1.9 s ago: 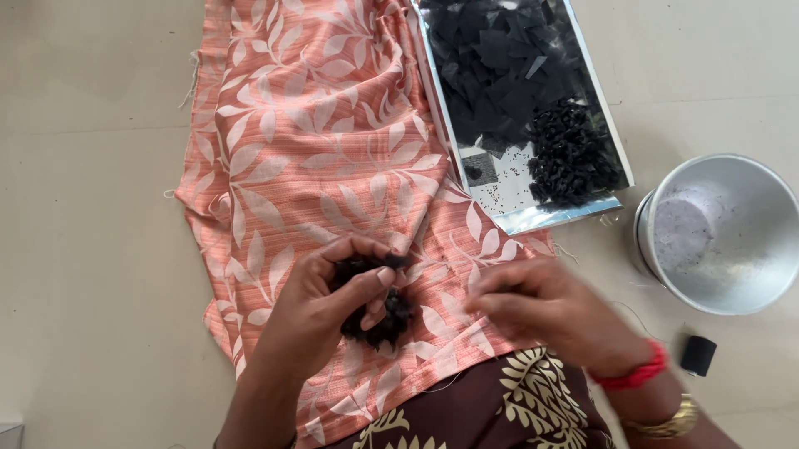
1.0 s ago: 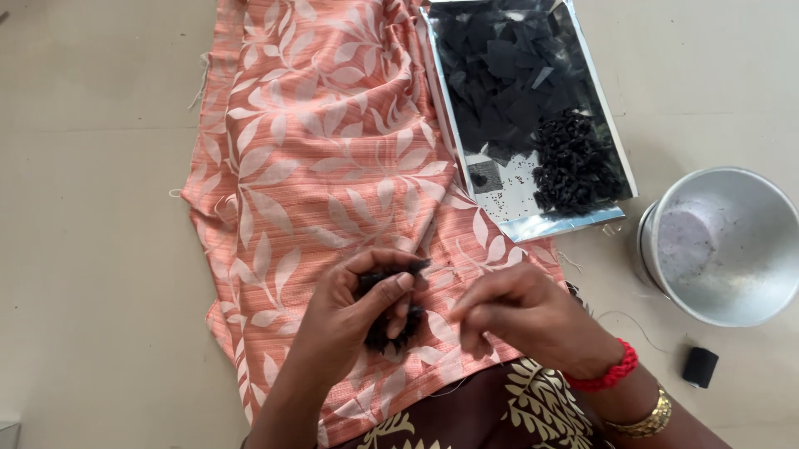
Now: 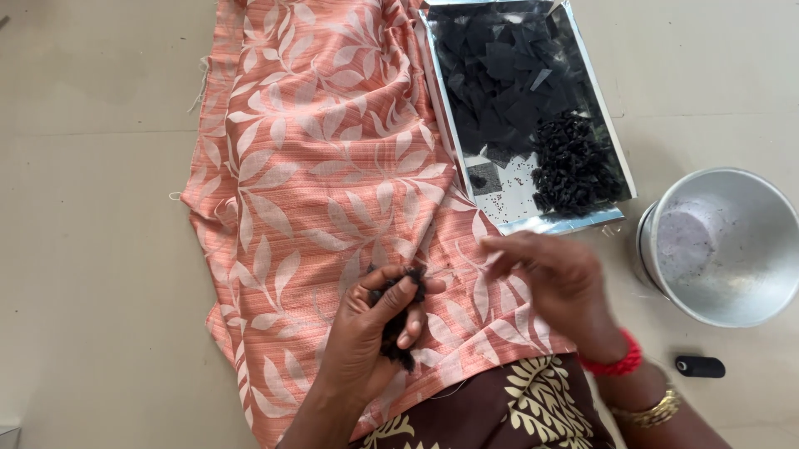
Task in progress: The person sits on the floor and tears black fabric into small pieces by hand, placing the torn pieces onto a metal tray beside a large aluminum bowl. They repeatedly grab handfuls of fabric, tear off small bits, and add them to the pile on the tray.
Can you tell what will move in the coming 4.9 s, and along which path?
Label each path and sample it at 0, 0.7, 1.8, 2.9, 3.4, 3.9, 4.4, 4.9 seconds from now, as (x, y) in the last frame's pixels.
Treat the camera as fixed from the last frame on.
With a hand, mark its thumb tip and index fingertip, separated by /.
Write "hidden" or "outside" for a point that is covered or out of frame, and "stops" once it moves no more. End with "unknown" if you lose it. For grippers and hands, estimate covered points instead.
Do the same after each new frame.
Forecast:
black fabric garland: (395, 319) (400, 283) (460, 251) (408, 275) (408, 282) (409, 271) (415, 272) (416, 263)
small black fabric bud: hidden hidden hidden hidden (536, 195) (491, 184) (453, 191) (451, 207)
left hand: (403, 281)/(411, 278) (429, 273)/(422, 266) (478, 261)/(478, 264) (458, 225)/(460, 232) (456, 217)/(454, 227) (441, 194)/(445, 197) (452, 198)/(458, 201) (447, 201)/(443, 200)
right hand: (506, 262)/(486, 246) (630, 257)/(623, 266) (537, 185)/(547, 148) (556, 185)/(545, 173) (530, 201)/(540, 191) (498, 188)/(492, 184) (461, 212)/(454, 204) (462, 218)/(450, 227)

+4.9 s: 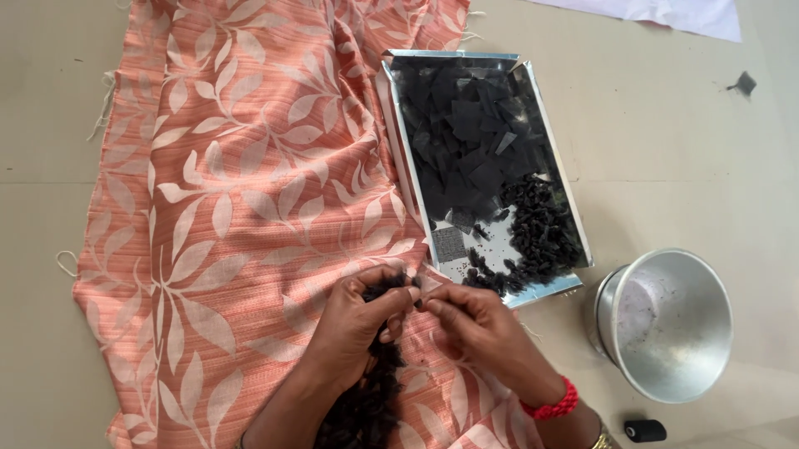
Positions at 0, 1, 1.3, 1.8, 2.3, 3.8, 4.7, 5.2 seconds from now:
black fabric garland: (377, 370) (382, 369) (387, 371) (389, 372) (382, 375) (386, 380) (373, 367) (381, 354)
small black fabric bud: hidden hidden hidden hidden hidden hidden (476, 220) (435, 273)
left hand: (414, 292)/(409, 287) (416, 288)/(421, 282) (424, 301)/(434, 290) (427, 292)/(429, 285) (401, 282)/(408, 281) (414, 297)/(420, 295) (416, 304)/(420, 302) (421, 280)/(429, 278)
right hand: (430, 308)/(414, 314) (462, 335)/(437, 333) (458, 283)/(436, 274) (441, 296)/(425, 268) (569, 295)/(539, 283) (484, 307)/(449, 302) (493, 233)/(472, 223) (447, 279)/(437, 271)

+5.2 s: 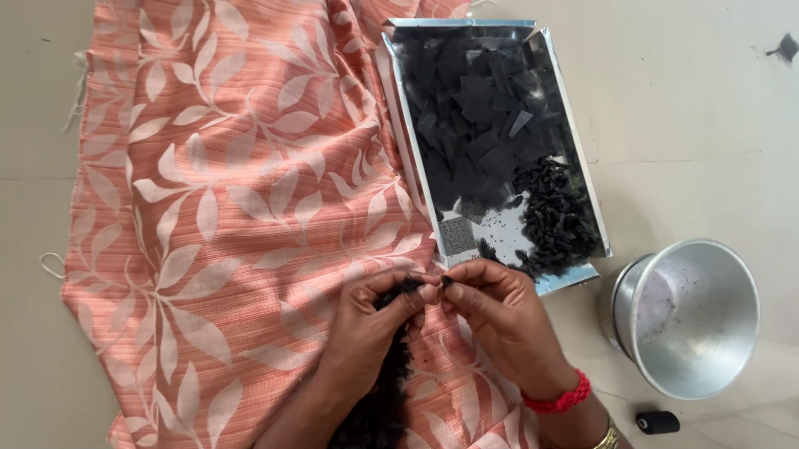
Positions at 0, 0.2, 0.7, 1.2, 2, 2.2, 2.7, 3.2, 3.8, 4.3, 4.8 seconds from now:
black fabric garland: (388, 372) (387, 380) (386, 399) (384, 397) (392, 404) (388, 402) (395, 398) (385, 403) (387, 408) (385, 407) (380, 415)
small black fabric bud: (446, 282) (434, 289) (427, 307) hidden hidden hidden hidden hidden hidden hidden hidden
left hand: (430, 291)/(439, 288) (427, 300)/(435, 298) (425, 310)/(421, 311) (429, 307)/(433, 304) (438, 326)/(434, 328) (431, 317)/(431, 314) (420, 297)/(425, 290) (404, 303)/(413, 294) (439, 322)/(446, 318) (429, 315)/(435, 302) (409, 314)/(414, 313)
right hand: (459, 289)/(447, 279) (451, 298)/(449, 288) (448, 322)/(437, 296) (458, 328)/(438, 336) (443, 320)/(436, 310) (470, 299)/(453, 300) (444, 327)/(439, 270) (589, 295)/(558, 292) (455, 354)/(430, 303) (437, 329)/(419, 274) (560, 310)/(528, 302)

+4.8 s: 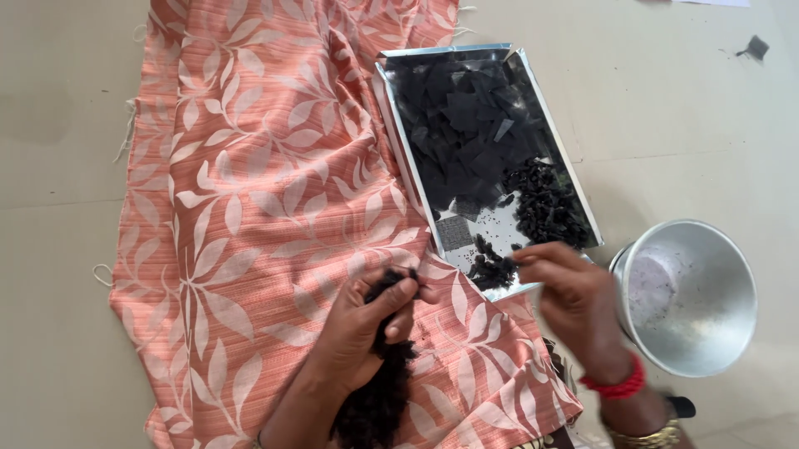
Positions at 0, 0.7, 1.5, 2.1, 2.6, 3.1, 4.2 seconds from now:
black fabric garland: (387, 370) (395, 367) (397, 350) (396, 360) stops
small black fabric bud: hidden (493, 251) (433, 266) (436, 272) (424, 278) (430, 271) (437, 275)
left hand: (408, 283)/(413, 284) (441, 313)/(436, 315) (424, 276)/(432, 277) (429, 283)/(431, 293) (423, 285)/(426, 289) (428, 282)/(429, 291) (432, 284)/(433, 290)
right hand: (549, 282)/(517, 275) (498, 250)/(498, 247) (447, 278)/(441, 268) (451, 282)/(441, 274) (439, 314)/(431, 278) (442, 296)/(436, 280) (448, 297)/(438, 280)

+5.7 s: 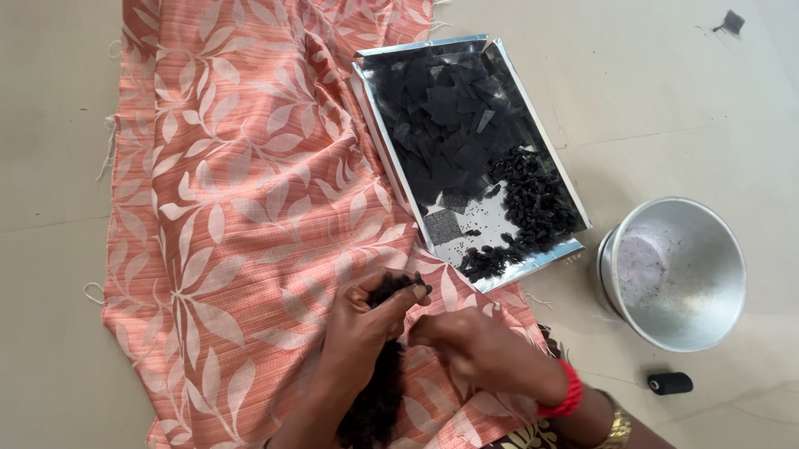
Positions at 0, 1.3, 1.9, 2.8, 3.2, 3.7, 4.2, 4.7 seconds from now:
left hand: (417, 290)/(419, 287) (427, 300)/(427, 294) (401, 291)/(404, 298) (420, 296)/(429, 296) (424, 303)/(426, 294) (407, 292)/(415, 292) (404, 298)/(398, 296) (419, 310)/(414, 309)
right hand: (440, 337)/(418, 340) (493, 281)/(478, 263) (432, 321)/(401, 300) (458, 302)/(433, 279) (456, 282)/(440, 252) (434, 331)/(398, 311) (605, 306)/(600, 315) (499, 199)/(484, 190)

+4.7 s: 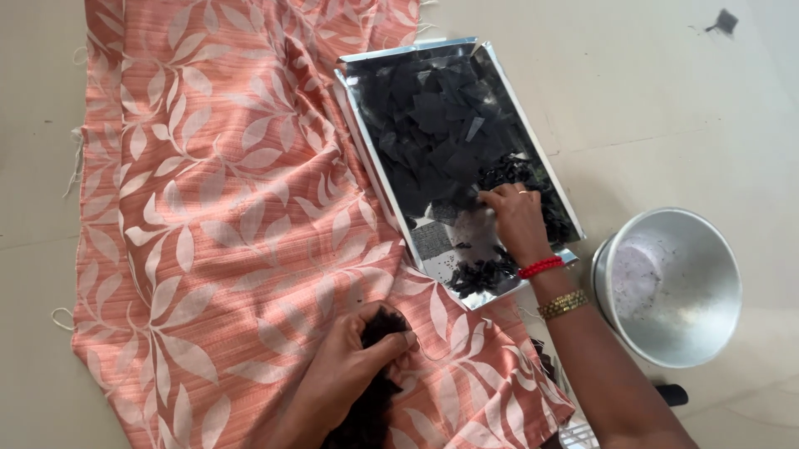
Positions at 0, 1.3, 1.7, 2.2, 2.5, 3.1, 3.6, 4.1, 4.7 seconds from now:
black fabric garland: (377, 388) (376, 399) (378, 400) (377, 397) (382, 405) (387, 403) (384, 404) (377, 405) (374, 404)
small black fabric bud: (481, 200) (402, 321) (419, 318) hidden hidden hidden hidden hidden hidden
left hand: (413, 338)/(408, 336) (397, 317)/(394, 323) (406, 320)/(412, 320) (407, 319)/(412, 316) (409, 333)/(407, 329) (410, 324)/(407, 320) (405, 320)/(399, 321) (384, 314)/(386, 307) (393, 316)/(398, 313)
right hand: (497, 207)/(481, 197) (418, 330)/(404, 305) (419, 358)/(407, 357) (450, 323)/(441, 338) (417, 317)/(411, 315) (423, 313)/(404, 271) (425, 325)/(400, 275) (493, 294)/(465, 291) (474, 304)/(447, 276)

